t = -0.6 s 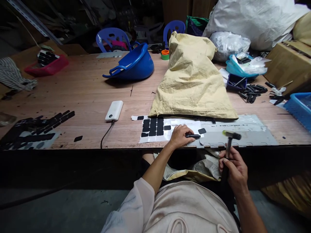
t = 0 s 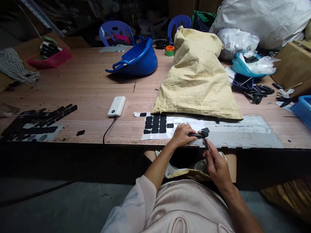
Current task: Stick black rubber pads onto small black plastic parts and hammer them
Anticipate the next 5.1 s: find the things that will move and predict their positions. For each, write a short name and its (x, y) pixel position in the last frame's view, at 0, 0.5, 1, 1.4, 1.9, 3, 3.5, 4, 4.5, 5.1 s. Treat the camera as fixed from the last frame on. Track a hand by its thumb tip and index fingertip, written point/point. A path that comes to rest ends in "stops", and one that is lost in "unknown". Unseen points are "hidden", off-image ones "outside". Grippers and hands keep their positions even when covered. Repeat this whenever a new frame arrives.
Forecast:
small mallet with black and yellow head: (206, 142) (208, 142) (228, 138) (228, 140) (228, 140) (228, 140) (230, 139) (205, 141) (208, 141) (230, 136)
left hand: (196, 138)/(196, 135) (196, 138)/(196, 136) (197, 137)/(196, 135) (197, 137)/(196, 135) (199, 156)/(197, 150) (189, 134)/(190, 132) (196, 136)/(197, 133) stops
right hand: (207, 153)/(205, 139) (209, 152)/(207, 140) (226, 147)/(229, 136) (227, 149)/(230, 139) (226, 149)/(229, 139) (227, 149)/(229, 139) (228, 147)/(230, 137) (206, 151)/(204, 138) (209, 150)/(206, 137) (233, 144)/(231, 135)

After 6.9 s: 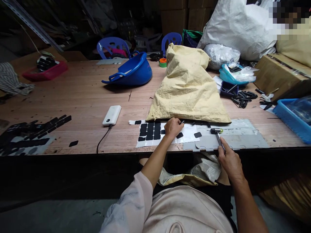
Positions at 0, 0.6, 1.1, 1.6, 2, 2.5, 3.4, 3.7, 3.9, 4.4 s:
small mallet with black and yellow head: (219, 139) (219, 139) (202, 145) (198, 144) (204, 142) (228, 140) stops
slim black plastic part: (182, 122) (191, 138) (191, 138) (188, 138) (191, 138) (191, 138) hidden hidden hidden hidden
slim black plastic part: hidden hidden hidden hidden hidden hidden hidden (194, 122) (194, 126) (188, 138)
left hand: (182, 124)/(181, 125) (190, 141)/(190, 138) (189, 141)/(190, 138) (189, 141)/(190, 138) (189, 141)/(190, 138) (189, 141)/(189, 138) (197, 127)/(194, 123) (196, 123)/(195, 123) (192, 128)/(192, 127) (188, 141)/(188, 137)
right hand: (220, 146)/(221, 138) (218, 146)/(221, 139) (204, 153)/(203, 143) (201, 153)/(196, 142) (206, 152)/(203, 140) (229, 148)/(229, 140) (227, 148)/(226, 140) (227, 148)/(226, 140) (227, 148)/(226, 140) (228, 148)/(228, 139)

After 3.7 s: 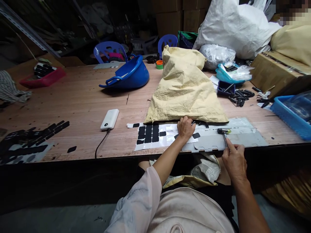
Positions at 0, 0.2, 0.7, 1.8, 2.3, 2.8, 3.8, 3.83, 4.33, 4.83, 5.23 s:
small mallet with black and yellow head: (225, 139) (225, 139) (226, 139) (195, 144) (208, 140) (230, 138) (230, 138) (230, 138) (229, 137) (216, 140) (203, 143)
slim black plastic part: (192, 122) (192, 127) (186, 139) (186, 139) (187, 139) (187, 140) hidden hidden hidden hidden hidden
slim black plastic part: hidden hidden hidden hidden hidden hidden (189, 122) (189, 122) (186, 139) stops
left hand: (194, 124)/(193, 123) (191, 129)/(190, 127) (187, 142)/(187, 138) (188, 142)/(188, 139) (188, 142)/(187, 139) (188, 143)/(187, 140) (191, 121)/(188, 123) (190, 122)/(188, 123) (184, 141)/(184, 139) (188, 143)/(187, 139) (187, 143)/(187, 139)
right hand: (225, 147)/(225, 139) (225, 147)/(224, 139) (227, 147)/(227, 139) (198, 155)/(194, 144) (210, 150)/(209, 140) (230, 146)/(230, 139) stops

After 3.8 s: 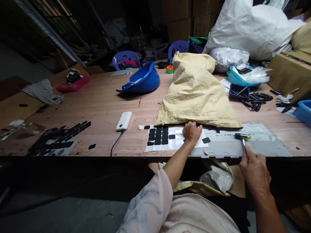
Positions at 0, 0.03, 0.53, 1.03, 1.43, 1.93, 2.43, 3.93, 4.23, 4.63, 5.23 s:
small mallet with black and yellow head: (243, 144) (243, 144) (243, 144) (227, 146) (213, 148) (200, 151) (207, 150) (244, 146) stops
slim black plastic part: (198, 126) (197, 125) (194, 143) (196, 144) (195, 143) (193, 143) (195, 143) (200, 156) hidden hidden hidden
slim black plastic part: hidden hidden hidden hidden hidden hidden hidden hidden hidden (213, 125) (205, 137)
left hand: (200, 125)/(197, 126) (199, 125)/(197, 127) (193, 145)/(193, 142) (197, 147)/(196, 143) (196, 147)/(196, 143) (196, 145)/(196, 143) (195, 146)/(196, 143) (202, 160)/(201, 154) (212, 134)/(210, 129) (217, 125)/(211, 124) (204, 140)/(204, 138)

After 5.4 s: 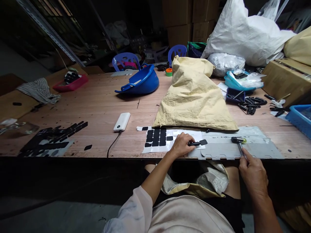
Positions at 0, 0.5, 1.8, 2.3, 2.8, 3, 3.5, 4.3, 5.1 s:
small mallet with black and yellow head: (241, 148) (241, 147) (208, 147) (204, 146) (216, 145) (230, 143) stops
slim black plastic part: (194, 144) (193, 144) (194, 143) (195, 143) (194, 143) (194, 143) (194, 143) (196, 157) hidden
left hand: (194, 147)/(195, 144) (194, 147)/(194, 143) (195, 147)/(195, 143) (195, 147)/(194, 143) (195, 147)/(195, 143) (195, 146)/(195, 143) (195, 147)/(194, 143) (199, 160)/(198, 159) (205, 134)/(204, 132)
right hand: (242, 156)/(242, 148) (242, 156)/(243, 149) (212, 157)/(209, 147) (211, 157)/(205, 146) (220, 154)/(217, 144) (235, 153)/(233, 144) stops

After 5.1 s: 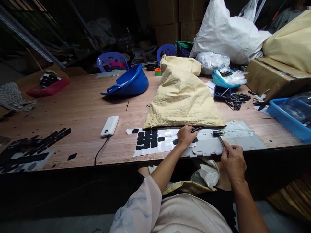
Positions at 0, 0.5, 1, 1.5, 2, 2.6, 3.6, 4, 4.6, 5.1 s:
small mallet with black and yellow head: (221, 140) (227, 142) (193, 148) (195, 149) (238, 131) (236, 130) (234, 129) (234, 129) (233, 131) (196, 145)
slim black plastic part: (196, 129) (188, 143) (186, 143) (187, 144) (189, 143) hidden hidden hidden hidden hidden
slim black plastic part: hidden hidden hidden hidden hidden hidden (206, 124) (203, 129) (188, 142) (187, 142)
left hand: (196, 132)/(195, 130) (188, 147)/(187, 142) (189, 146)/(188, 143) (189, 146)/(188, 143) (188, 146)/(187, 143) (191, 170)/(187, 164) (208, 125)/(205, 125) (202, 132)/(200, 130) (188, 146)/(187, 142) (188, 145)/(187, 141)
right hand: (225, 148)/(223, 141) (226, 149)/(227, 142) (198, 158)/(192, 147) (200, 157)/(196, 147) (239, 137)/(238, 131) (235, 137)/(236, 131) (234, 139)/(235, 131) (234, 138)/(235, 130) (232, 140)/(232, 130) (199, 152)/(194, 143)

